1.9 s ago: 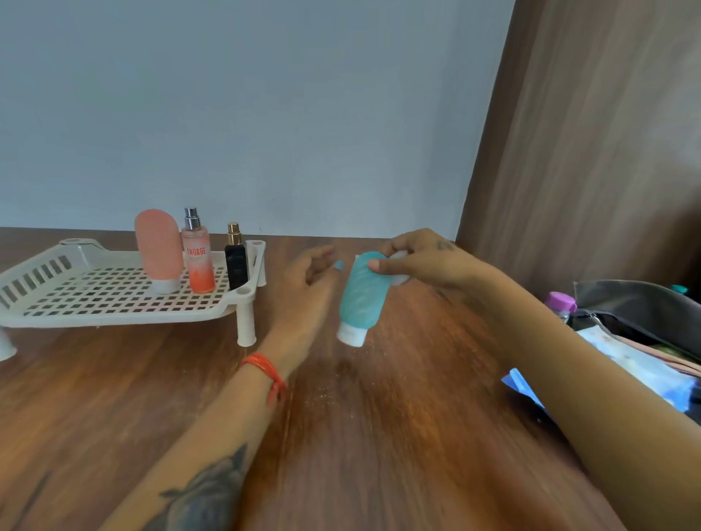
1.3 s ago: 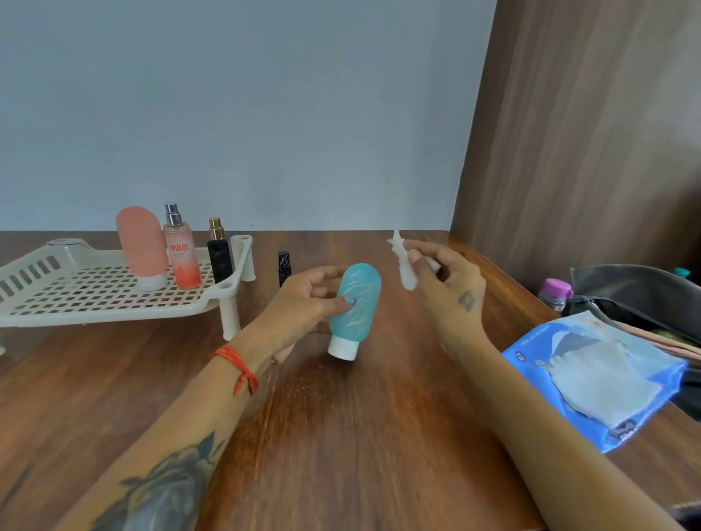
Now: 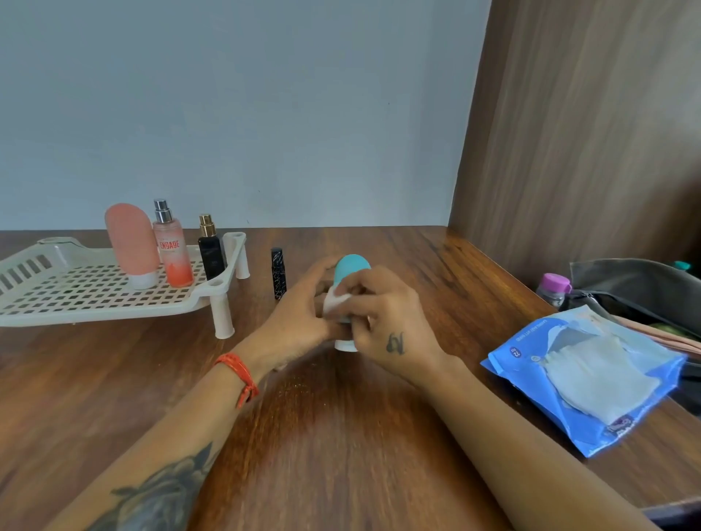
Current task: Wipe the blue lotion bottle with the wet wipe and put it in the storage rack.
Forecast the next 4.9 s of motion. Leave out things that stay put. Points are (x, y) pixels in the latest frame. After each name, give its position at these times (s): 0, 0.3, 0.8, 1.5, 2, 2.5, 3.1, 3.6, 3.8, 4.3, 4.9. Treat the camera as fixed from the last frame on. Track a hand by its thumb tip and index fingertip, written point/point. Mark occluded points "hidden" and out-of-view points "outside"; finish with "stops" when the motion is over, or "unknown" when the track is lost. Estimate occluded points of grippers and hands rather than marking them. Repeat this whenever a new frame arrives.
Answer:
white wet wipe: (335, 300) (344, 272) (342, 312) (331, 310) (338, 318) (339, 304) (346, 261) (352, 287) (367, 293) (359, 309) (360, 302)
left hand: (360, 333)/(354, 258) (364, 331)/(354, 260) (361, 328)/(348, 258) (361, 342)/(343, 249) (364, 346)/(349, 249) stops
right hand: (351, 308)/(332, 304) (365, 280)/(350, 265) (360, 311)/(336, 301) (351, 309)/(331, 302) (355, 320)/(340, 317) (357, 302)/(343, 296) (363, 285)/(346, 260) (371, 290)/(356, 279) (371, 293)/(370, 291) (366, 305)/(356, 301) (363, 303)/(363, 301)

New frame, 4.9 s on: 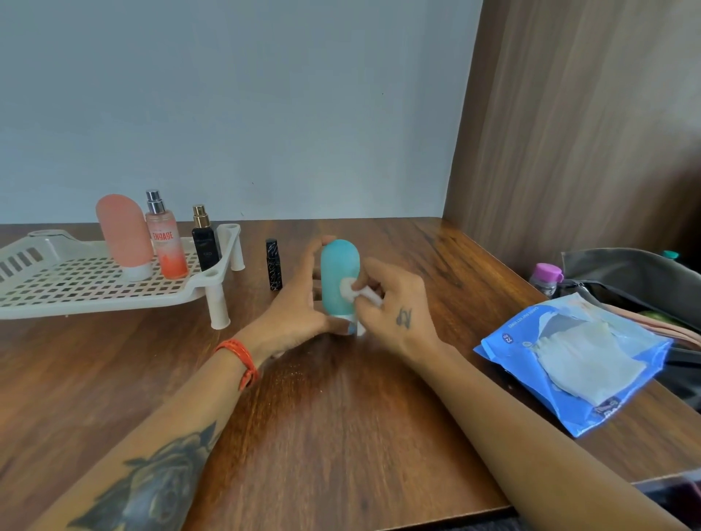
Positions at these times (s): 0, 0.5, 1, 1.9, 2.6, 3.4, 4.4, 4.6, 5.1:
white wet wipe: (355, 291) (334, 293) (357, 295) (352, 250) (331, 306) (336, 298) (337, 243) (332, 294) (347, 275)
right hand: (358, 292)/(358, 290) (340, 315)/(326, 312) (366, 295)/(360, 293) (364, 260)/(352, 240) (354, 297)/(331, 295) (350, 293)/(335, 284) (355, 268)/(338, 245) (351, 300)/(334, 294) (365, 282)/(352, 269)

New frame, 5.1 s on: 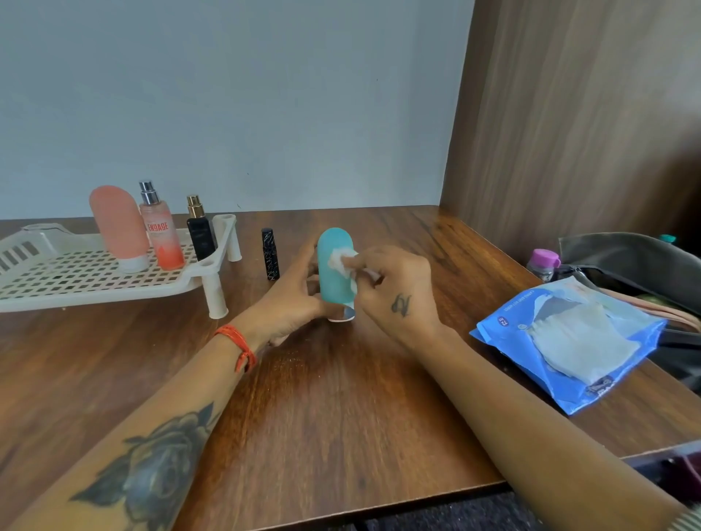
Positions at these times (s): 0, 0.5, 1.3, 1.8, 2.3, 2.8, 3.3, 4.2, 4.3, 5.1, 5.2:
blue lotion bottle with white cap: (336, 275) (338, 274) (334, 274) (330, 270) (326, 271) (315, 258) (318, 255) (301, 264) (272, 248) (26, 193) (39, 204)
white wet wipe: (343, 262) (356, 261) (342, 266) (334, 287) (361, 288) (362, 253) (375, 267) (368, 290) stops
left hand: (356, 316)/(342, 235) (357, 314)/(343, 234) (356, 313)/(344, 241) (352, 313)/(340, 241) (335, 265)/(334, 244) (314, 247)/(320, 246) (321, 246)/(322, 237) (313, 265)/(309, 229) (270, 240)/(272, 210) outside/(9, 196) outside/(18, 199)
right hand: (361, 269)/(347, 256) (365, 265)/(356, 257) (360, 272)/(346, 262) (352, 289)/(332, 287) (363, 291)/(353, 288) (366, 253)/(365, 236) (371, 264)/(373, 257) (301, 248)/(306, 223) (271, 229)/(278, 203) (21, 178)/(22, 155) (35, 190)/(33, 169)

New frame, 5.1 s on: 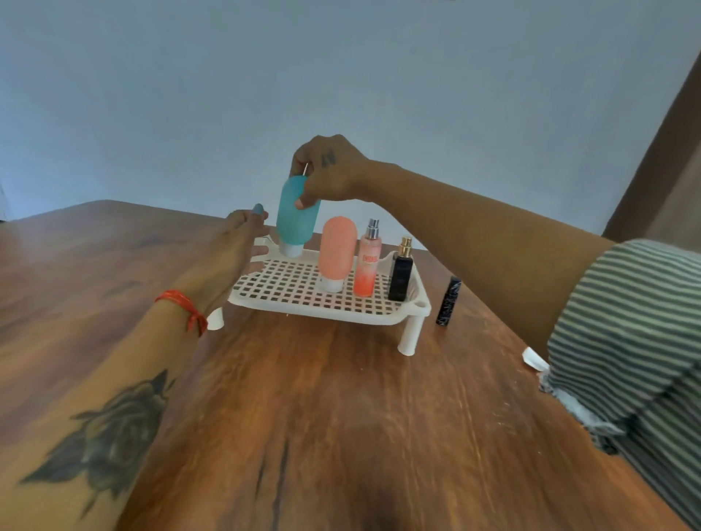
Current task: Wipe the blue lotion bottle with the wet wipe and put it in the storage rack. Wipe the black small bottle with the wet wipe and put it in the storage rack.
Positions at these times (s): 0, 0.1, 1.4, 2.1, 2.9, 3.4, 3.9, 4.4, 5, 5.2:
blue lotion bottle with white cap: (297, 216) (296, 224) (300, 247) stops
white wet wipe: (535, 359) (535, 359) (535, 359) (535, 359) (454, 278) (540, 337) (540, 320) (528, 331) (518, 320) (501, 323)
small slim black bottle: (448, 302) (448, 302) (448, 302) (451, 300) (455, 297) (521, 357) (508, 355) stops
left hand: (260, 203)/(270, 212) (262, 205)/(273, 216) (306, 199)/(284, 170) (539, 296)/(517, 260) (463, 304)/(464, 268) (542, 360)/(548, 340) (538, 365)/(532, 331) (537, 367)/(537, 334) (538, 366)/(534, 328) (538, 366)/(534, 326)
right hand: (295, 203)/(295, 183) (294, 212)/(293, 194) (315, 208)/(316, 174) (552, 365)/(540, 340) (459, 276)/(460, 284) (549, 319)/(546, 331) (570, 324)/(568, 297) (558, 320)/(552, 307) (555, 327)/(546, 314) (546, 342)/(527, 323)

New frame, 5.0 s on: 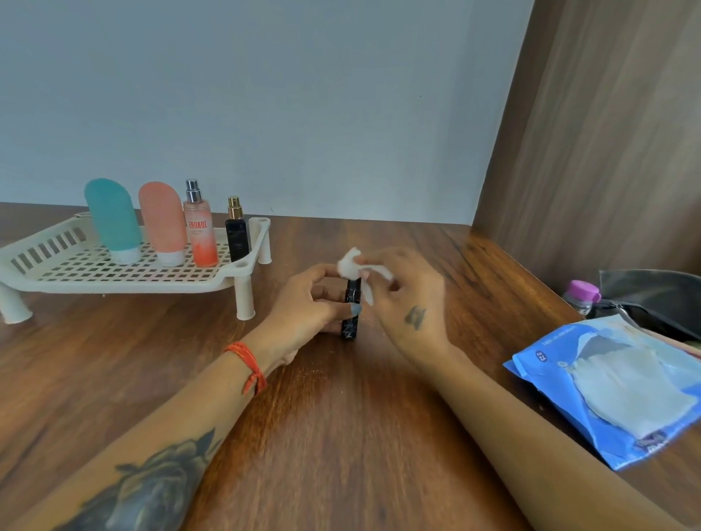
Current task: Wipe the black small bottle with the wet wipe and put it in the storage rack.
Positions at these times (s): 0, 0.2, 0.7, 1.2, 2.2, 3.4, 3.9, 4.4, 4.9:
white wet wipe: (356, 268) (344, 274) (355, 285) (364, 290) (338, 306) (351, 294) (346, 284) (350, 286) (358, 281)
small slim black bottle: (350, 307) (351, 308) (348, 308) (346, 299) (342, 304) (338, 294) (343, 298) (347, 297) (350, 295)
left hand: (361, 309)/(358, 272) (361, 309)/(358, 271) (360, 307)/(355, 263) (358, 307)/(356, 261) (340, 276)/(340, 263) (330, 272)/(333, 256) (330, 272)/(339, 255) (331, 274)/(345, 259) (333, 277)/(347, 260)
right hand: (372, 268)/(361, 256) (367, 285)/(350, 269) (367, 283)/(353, 275) (378, 283)/(363, 277) (342, 308)/(335, 296) (362, 295)/(350, 291) (355, 289)/(347, 282) (357, 289)/(349, 282) (361, 282)/(360, 275)

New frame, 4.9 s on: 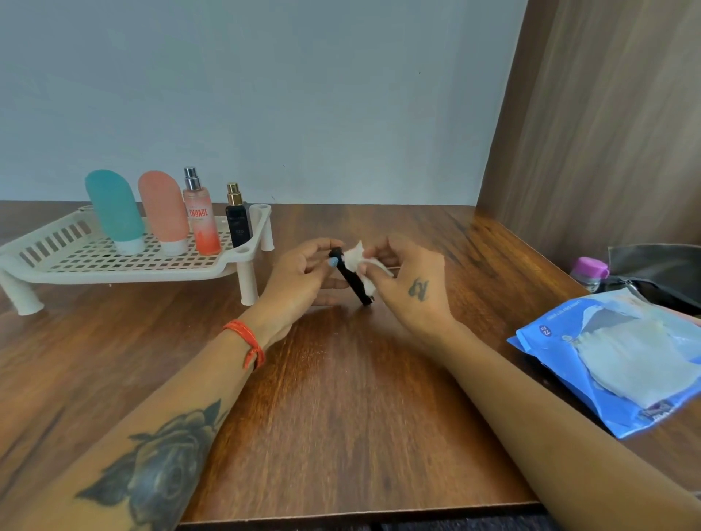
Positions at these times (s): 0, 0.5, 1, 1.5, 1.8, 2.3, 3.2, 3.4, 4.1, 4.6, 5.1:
white wet wipe: (359, 263) (364, 300) (358, 275) (350, 263) (347, 255) (345, 267) (377, 261) (342, 258) (349, 280) (347, 249) (359, 276)
small slim black bottle: (352, 277) (348, 275) (354, 287) (353, 289) (354, 288) (356, 293) (355, 281) (355, 289) (338, 261) (356, 275) (339, 249)
left hand: (335, 260)/(348, 242) (345, 263)/(343, 247) (356, 287)/(359, 251) (354, 284)/(356, 247) (353, 285)/(358, 248) (349, 289)/(359, 247) (357, 284)/(355, 224) (350, 287)/(352, 233) (339, 266)/(333, 228) (352, 266)/(349, 232) (336, 249)/(330, 216)
right hand: (363, 263)/(361, 257) (370, 295)/(366, 295) (363, 280)/(359, 278) (362, 266)/(350, 259) (363, 260)/(352, 243) (359, 267)/(350, 257) (384, 243)/(374, 249) (365, 267)/(345, 264) (370, 274)/(351, 268) (366, 258)/(349, 244) (371, 286)/(363, 273)

